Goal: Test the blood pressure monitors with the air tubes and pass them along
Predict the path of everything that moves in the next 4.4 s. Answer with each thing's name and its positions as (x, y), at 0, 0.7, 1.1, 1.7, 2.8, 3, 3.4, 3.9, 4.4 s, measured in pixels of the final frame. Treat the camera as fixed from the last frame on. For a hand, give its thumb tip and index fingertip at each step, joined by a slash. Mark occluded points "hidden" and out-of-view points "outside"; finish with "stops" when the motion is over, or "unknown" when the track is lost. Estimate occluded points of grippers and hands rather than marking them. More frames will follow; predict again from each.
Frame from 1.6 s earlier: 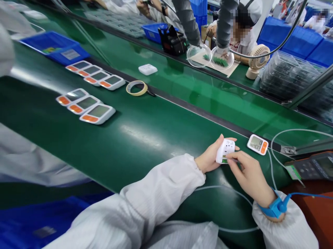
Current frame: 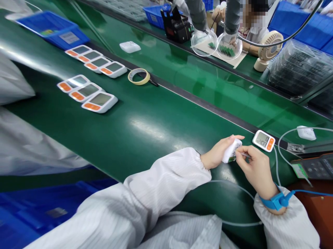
white and orange blood pressure monitor: (232, 150) (232, 150) (232, 151) (236, 145) (241, 144) stops
left hand: (235, 135)/(244, 138) (235, 135)/(244, 138) (232, 136)/(242, 137) (236, 134)/(237, 134) (243, 152)/(243, 132) stops
right hand: (238, 152)/(236, 155) (237, 152)/(236, 155) (237, 152)/(235, 156) (234, 152)/(241, 135) (244, 148)/(248, 132) stops

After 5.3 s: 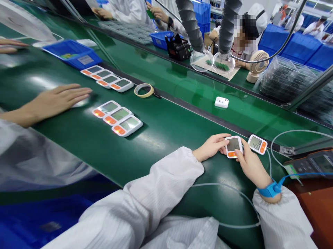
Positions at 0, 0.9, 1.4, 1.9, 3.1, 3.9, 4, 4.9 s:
white and orange blood pressure monitor: (234, 147) (230, 139) stops
white and orange blood pressure monitor: (127, 125) (141, 127) (212, 145) (221, 157) stops
translucent air tube: (247, 226) (241, 149) stops
translucent air tube: (231, 187) (207, 171) (237, 150) (235, 158) (234, 163) stops
left hand: (231, 141)/(233, 136) (160, 132)/(156, 121) (209, 138)/(216, 128) (222, 149)/(231, 144) stops
right hand: (237, 151)/(238, 138) (217, 177)/(208, 174) (243, 154)/(238, 153) (232, 158)/(230, 159) (229, 160)/(228, 163) stops

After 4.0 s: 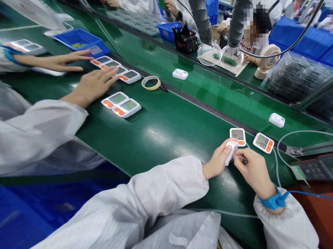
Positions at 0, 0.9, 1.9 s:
white and orange blood pressure monitor: (231, 152) (232, 152) (240, 148)
left hand: (231, 146)/(238, 141) (230, 147)/(237, 141) (240, 159)/(239, 133)
right hand: (237, 156)/(234, 157) (235, 156)/(233, 159) (243, 150)/(244, 134)

